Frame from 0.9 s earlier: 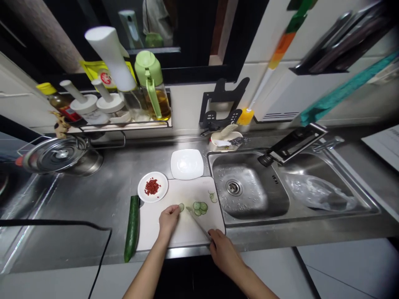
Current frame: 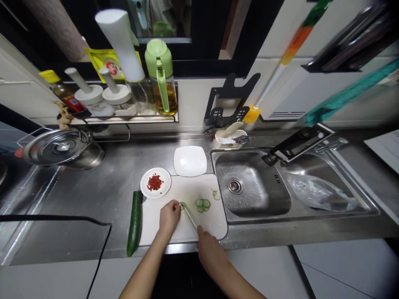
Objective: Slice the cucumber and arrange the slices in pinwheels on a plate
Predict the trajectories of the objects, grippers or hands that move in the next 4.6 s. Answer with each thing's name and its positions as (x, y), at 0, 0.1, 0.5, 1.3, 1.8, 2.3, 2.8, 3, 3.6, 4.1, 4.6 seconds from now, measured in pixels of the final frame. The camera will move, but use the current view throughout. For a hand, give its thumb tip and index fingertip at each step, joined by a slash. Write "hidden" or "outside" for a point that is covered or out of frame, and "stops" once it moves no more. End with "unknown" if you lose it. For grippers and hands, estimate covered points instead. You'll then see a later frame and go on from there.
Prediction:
kitchen knife: (191, 220) (191, 220) (191, 220) (197, 227) (198, 229) (199, 229) (199, 228) (199, 229) (199, 228) stops
cucumber slice: (182, 205) (182, 205) (182, 205) (182, 205) (182, 205) (183, 206) (183, 206) (178, 202) (174, 201) (170, 200) (170, 200)
left hand: (178, 206)/(180, 206) (178, 206)/(180, 206) (178, 205)/(179, 207) (177, 204)/(178, 204) (177, 204)/(178, 205) (177, 205)/(179, 208) (179, 205)/(179, 209) (175, 201)/(175, 204) (172, 200)/(173, 197) (196, 204)/(198, 202) (183, 205)/(185, 206)
right hand: (208, 243)/(199, 228) (207, 243)/(198, 229) (207, 245)/(198, 229) (217, 256)/(206, 238) (219, 258)/(207, 239) (221, 258)/(208, 239) (221, 258)/(209, 240) (221, 257)/(209, 240) (222, 256)/(208, 240) stops

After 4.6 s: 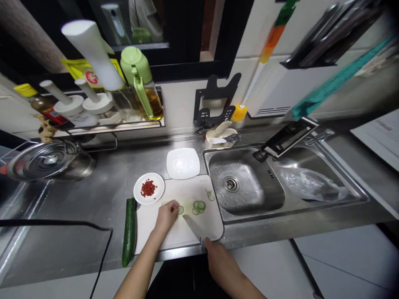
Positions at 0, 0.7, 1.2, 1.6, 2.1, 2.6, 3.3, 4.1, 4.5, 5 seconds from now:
kitchen knife: (196, 229) (191, 224) (190, 223) (196, 228) (196, 229) (197, 231) (198, 230) (196, 229) (195, 226) (191, 223)
cucumber slice: (181, 210) (179, 210) (179, 210) (179, 210) (166, 204) stops
left hand: (177, 209)/(179, 210) (175, 214)/(178, 208) (176, 214)/(178, 208) (175, 210)/(176, 212) (161, 205)/(162, 206) (196, 206)/(197, 205) (196, 206)/(198, 205) (177, 206)/(183, 203) (175, 211)/(177, 203) (175, 213)/(178, 206)
right hand: (217, 254)/(205, 241) (207, 245)/(198, 231) (205, 246)/(197, 230) (216, 256)/(205, 239) (215, 255)/(204, 239) (216, 256)/(204, 240) (216, 254)/(204, 239) (216, 254)/(205, 240) (214, 251)/(204, 236) (207, 242)/(199, 229)

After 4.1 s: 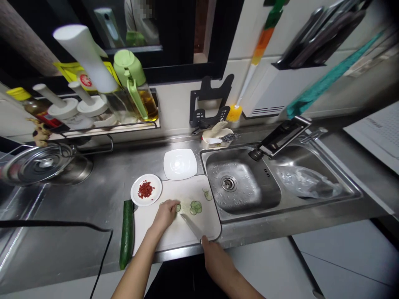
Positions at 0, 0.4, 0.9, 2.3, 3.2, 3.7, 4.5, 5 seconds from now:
kitchen knife: (194, 228) (193, 226) (189, 223) (194, 229) (197, 231) (196, 230) (189, 221) (187, 221)
cucumber slice: (178, 208) (177, 208) (177, 209) (163, 205) stops
left hand: (174, 206)/(181, 203) (173, 212)/(175, 203) (173, 213)/(175, 206) (158, 207)/(159, 207) (195, 205)/(199, 203) (180, 206)/(181, 207) (172, 209)/(176, 210) (173, 209)/(176, 210)
right hand: (214, 253)/(203, 239) (212, 250)/(202, 235) (205, 242)/(196, 229) (214, 255)/(203, 240) (215, 255)/(204, 239) (216, 254)/(204, 239) (205, 243)/(196, 229) (203, 245)/(194, 230)

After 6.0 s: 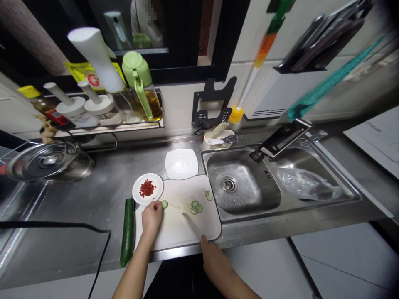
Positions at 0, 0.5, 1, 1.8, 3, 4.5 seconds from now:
kitchen knife: (195, 227) (195, 229) (197, 230) (195, 224) (191, 219) (196, 228)
cucumber slice: hidden hidden hidden (181, 206) (181, 206) (164, 203)
left hand: (159, 204)/(161, 205) (193, 208)/(195, 205) (196, 208)/(198, 207) (176, 207)/(179, 207) (176, 206)/(178, 207) (190, 209)/(193, 206)
right hand: (213, 255)/(203, 236) (212, 255)/(202, 237) (214, 255)/(202, 237) (213, 249)/(203, 233) (205, 243)/(197, 229) (213, 254)/(204, 237)

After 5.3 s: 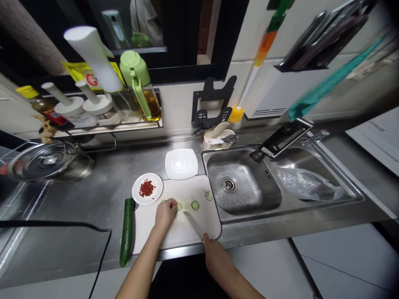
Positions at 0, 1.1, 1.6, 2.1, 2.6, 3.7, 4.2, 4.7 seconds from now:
kitchen knife: (196, 226) (187, 217) (191, 224) (192, 223) (192, 224) (193, 225) (194, 226) (191, 218)
cucumber slice: (179, 206) (178, 205) (177, 205) (164, 203) stops
cucumber slice: (195, 205) (195, 205) (195, 205) (195, 205) (195, 205) (189, 203) (181, 205) (181, 206)
left hand: (174, 206)/(177, 207) (172, 205)/(176, 207) (173, 205)/(175, 206) (159, 204)/(160, 202) (184, 203)/(186, 202) (187, 203)/(189, 203) (178, 204)/(178, 206) (175, 205)/(178, 206)
right hand: (213, 250)/(204, 235) (200, 238)/(192, 226) (208, 250)/(199, 232) (208, 251)/(199, 232) (208, 250)/(199, 232) (209, 249)/(200, 234) (211, 251)/(202, 234) (207, 240)/(198, 227)

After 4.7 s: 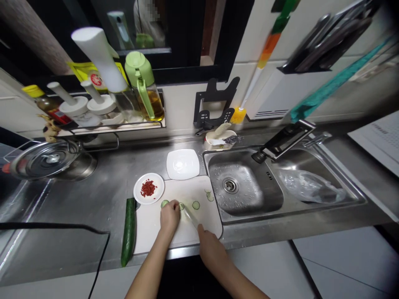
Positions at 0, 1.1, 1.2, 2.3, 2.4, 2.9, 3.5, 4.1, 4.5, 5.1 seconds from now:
kitchen knife: (193, 218) (190, 216) (192, 217) (196, 226) (197, 226) (197, 226) (197, 223) (191, 218) (190, 219) (194, 225)
cucumber slice: (182, 206) (181, 206) (181, 207) (164, 204) (164, 204) (164, 204) (164, 204) (164, 204) (164, 204) hidden
cucumber slice: (196, 205) (196, 205) (196, 205) (196, 205) (196, 205) (197, 206) (180, 207) (180, 207) (180, 208) (173, 204)
left hand: (176, 206)/(180, 206) (176, 205)/(179, 205) (176, 205)/(179, 206) (185, 203)/(186, 199) (191, 204)/(194, 200) (192, 204)/(196, 204) (175, 207)/(177, 208) (174, 207)/(177, 208) (174, 207)/(177, 207) (171, 204)/(172, 204)

